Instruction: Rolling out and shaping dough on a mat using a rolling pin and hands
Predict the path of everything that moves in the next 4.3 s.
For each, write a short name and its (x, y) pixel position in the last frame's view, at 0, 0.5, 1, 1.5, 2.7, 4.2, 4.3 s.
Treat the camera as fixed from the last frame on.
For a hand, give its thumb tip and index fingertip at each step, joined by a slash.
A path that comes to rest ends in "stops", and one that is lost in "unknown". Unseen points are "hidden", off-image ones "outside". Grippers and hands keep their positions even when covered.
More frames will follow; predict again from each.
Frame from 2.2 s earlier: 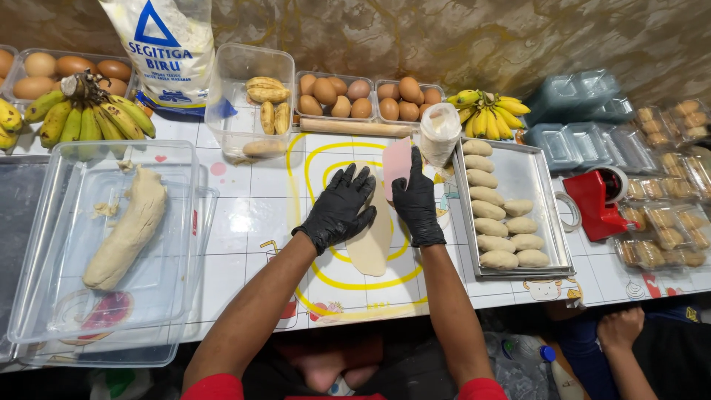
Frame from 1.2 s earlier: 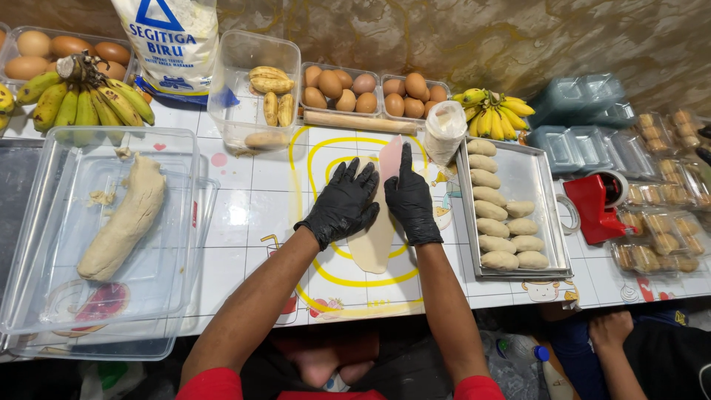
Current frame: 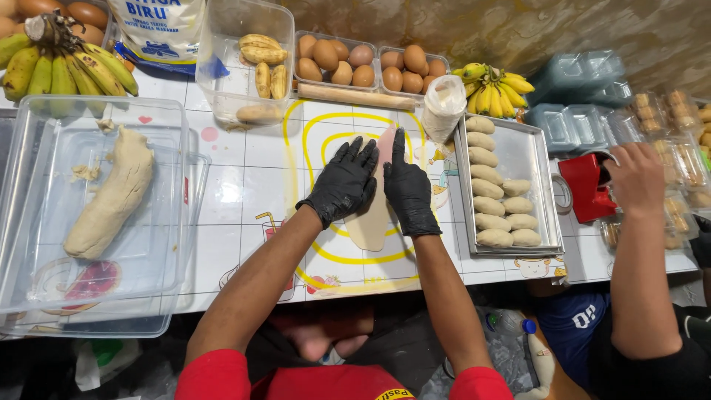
pink dough scraper: (387, 149) (389, 182) (431, 241) (414, 158) (434, 173) stops
long dough trimming: hidden hidden hidden (391, 196) (394, 204) (366, 141) (361, 141)
left hand: (376, 180)/(378, 152) (373, 178)/(375, 150) (360, 172)/(362, 143) (356, 167)/(361, 138) (352, 166)/(356, 137) (361, 153)/(363, 134) (360, 153)/(362, 136)
right hand: (383, 165)/(394, 143) (386, 204)/(396, 181) (428, 251)/(457, 226) (415, 160)/(430, 141) (397, 214)/(394, 192) (368, 142)/(370, 130) (364, 144)/(368, 133)

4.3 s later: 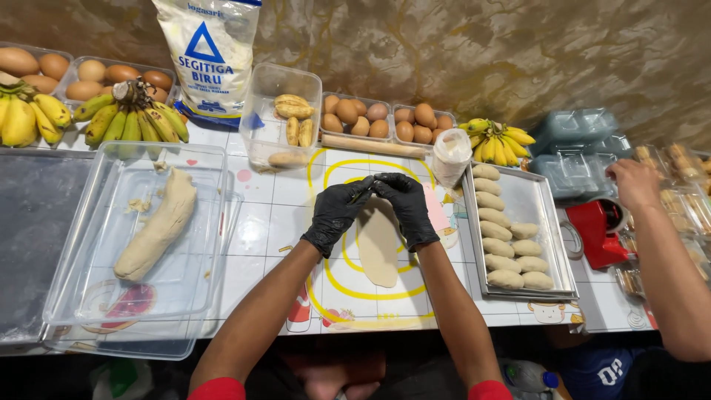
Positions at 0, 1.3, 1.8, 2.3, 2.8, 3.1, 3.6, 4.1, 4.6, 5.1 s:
pink dough scraper: (434, 208) (434, 208) (427, 200) (414, 193) (373, 187) (371, 188) (369, 180) (365, 181) (363, 212) (379, 268)
long dough trimming: (373, 182) hidden (135, 203) stops
left hand: (372, 192)/(373, 177) (120, 163)/(91, 136) (340, 213)/(346, 188) (347, 196)/(354, 178) (349, 202)/(360, 183) (350, 204)/(361, 183) (352, 205)/(363, 182) (353, 205)/(361, 183) (349, 202)/(359, 182) (348, 202)/(360, 184)
right hand: (376, 184)/(379, 175) (411, 179)/(412, 168) (414, 212)/(427, 190) (418, 191)/(433, 169) (380, 190)/(397, 159) (378, 190)/(395, 161) (370, 187)/(387, 157) (368, 190)/(380, 163) (364, 222)/(377, 193) (375, 275)/(394, 252)

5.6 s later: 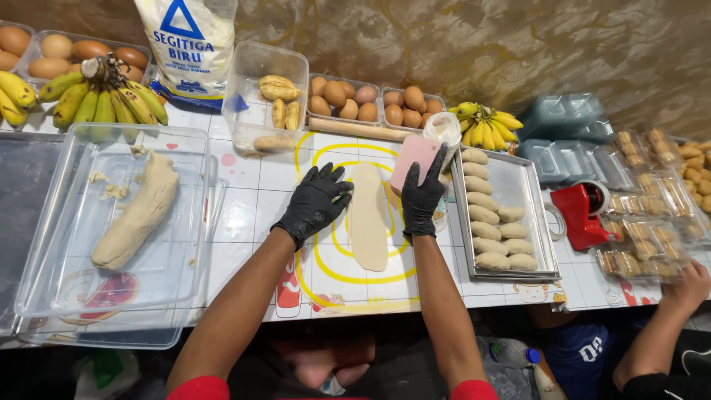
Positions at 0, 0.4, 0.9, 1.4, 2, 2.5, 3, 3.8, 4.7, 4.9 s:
pink dough scraper: (416, 162) (416, 165) (417, 167) (408, 170) (368, 245) (362, 247) (363, 248) (453, 236) (438, 247) (437, 248)
thin dough trimming: (348, 211) (344, 221) (274, 247) hidden hidden hidden hidden hidden hidden hidden
rounded dough offcut: hidden hidden hidden hidden hidden hidden hidden (372, 260) (350, 260) (344, 259)
left hand: (349, 197)/(353, 184) (343, 230)/(347, 222) (277, 250)/(278, 236) (223, 228)/(211, 195) (318, 185)/(326, 161) (317, 187)/(322, 163) (320, 188)/(325, 166) (352, 222)/(359, 213) (363, 273)/(370, 260) (333, 285)/(341, 274)
right hand: (419, 167)/(445, 145) (421, 164)/(449, 148) (419, 169)/(446, 153) (412, 172)/(426, 157) (386, 246)/(371, 231) (386, 252)/(363, 232) (385, 253)/(362, 236) (465, 241)/(483, 231) (445, 252)/(463, 242) (444, 253)/(462, 244)

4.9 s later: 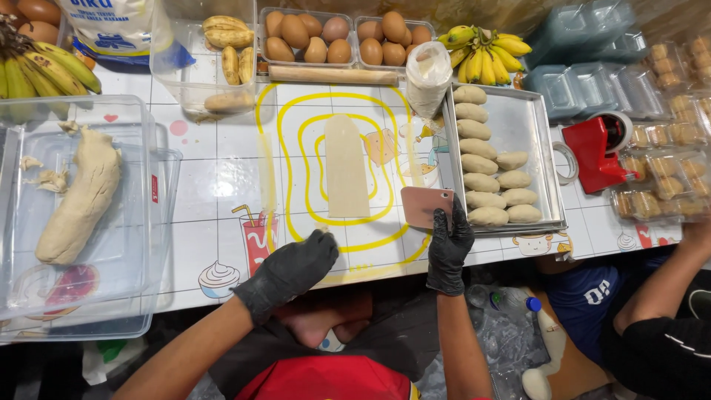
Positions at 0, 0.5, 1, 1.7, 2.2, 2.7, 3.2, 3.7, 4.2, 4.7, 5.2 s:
pink dough scraper: (427, 208) (418, 208) (412, 195) (395, 133) (386, 128) (393, 130) stops
wooden rolling pin: (332, 76) (332, 76) (332, 76) (332, 76) (332, 76) (330, 76) (334, 81) (338, 124) (341, 135) (340, 147) (338, 164)
rounded dough offcut: (323, 229) (31, 230) hidden hidden hidden hidden hidden hidden hidden hidden hidden
left hand: (315, 257)/(322, 244) (56, 252)/(39, 246) (176, 224)/(165, 206) (361, 153)/(348, 116) (353, 169)/(340, 127) (324, 148)/(323, 107) (318, 141)/(317, 96) (319, 115)/(309, 88) (320, 134)/(305, 97) (324, 148)/(301, 116) (323, 183)/(301, 147)
right hand: (435, 213)/(454, 201) (429, 208)/(444, 192) (429, 188)/(442, 168) (398, 142)/(408, 119) (396, 136)/(395, 120) (354, 96)/(347, 73) (364, 94)/(352, 77) (356, 137)/(360, 101) (362, 149)/(366, 113) (358, 170)/(372, 131) (360, 210)/(379, 155)

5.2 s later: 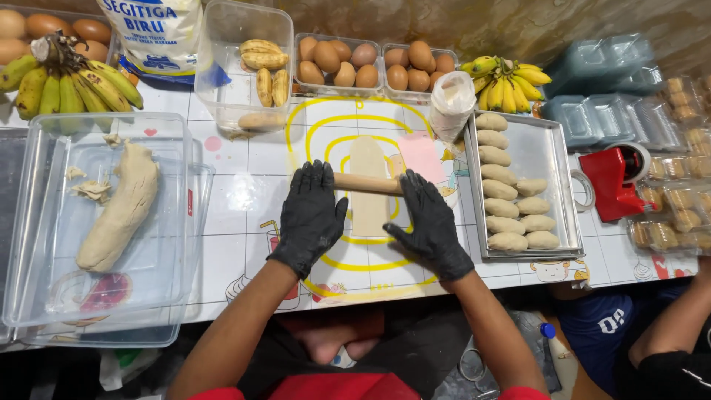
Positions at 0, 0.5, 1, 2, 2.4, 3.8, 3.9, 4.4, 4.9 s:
wooden rolling pin: (362, 183) (365, 191) (364, 187) (363, 186) (365, 217) (363, 203) (363, 207) (361, 190) (364, 167)
left hand: (346, 200)/(327, 165) (347, 209)/(326, 177) (348, 197)/(329, 165) (343, 165)/(330, 136) (345, 224)/(332, 185) (349, 180)/(331, 144) (351, 193)/(334, 157) (343, 158)/(327, 124) (365, 134)/(352, 100)
right hand: (382, 228)/(403, 176) (381, 234)/(407, 180) (378, 221)/(403, 169) (379, 169)/(393, 140) (377, 239)/(404, 189) (379, 189)/(401, 154) (380, 208)/(401, 168) (384, 164)/(399, 133) (383, 143)/(393, 110)

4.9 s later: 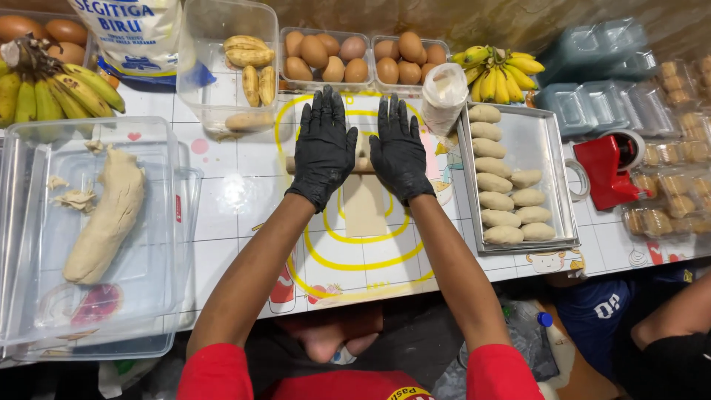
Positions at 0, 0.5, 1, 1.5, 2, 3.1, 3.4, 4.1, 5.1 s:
wooden rolling pin: (353, 164) (349, 143) (347, 137) (356, 116) (349, 93) stops
flat dough sheet: (362, 188) (362, 188) (362, 188) (362, 188) (362, 188) (362, 188) (362, 183) (360, 193) (378, 264)
left hand: (353, 131)/(338, 97) (335, 102)/(324, 65) (337, 90)/(337, 53) (341, 130)/(339, 89) (328, 140)/(332, 112) (328, 149)/(334, 120) (328, 149)/(334, 120) (338, 147)/(344, 125) (384, 252)/(384, 225)
right hand: (371, 139)/(381, 105) (366, 121)/(383, 90) (371, 112)/(382, 72) (374, 117)/(379, 113) (359, 138)/(360, 126) (358, 141)/(353, 130) (357, 142)/(351, 129) (358, 147)/(355, 141) (396, 233)/(392, 230)

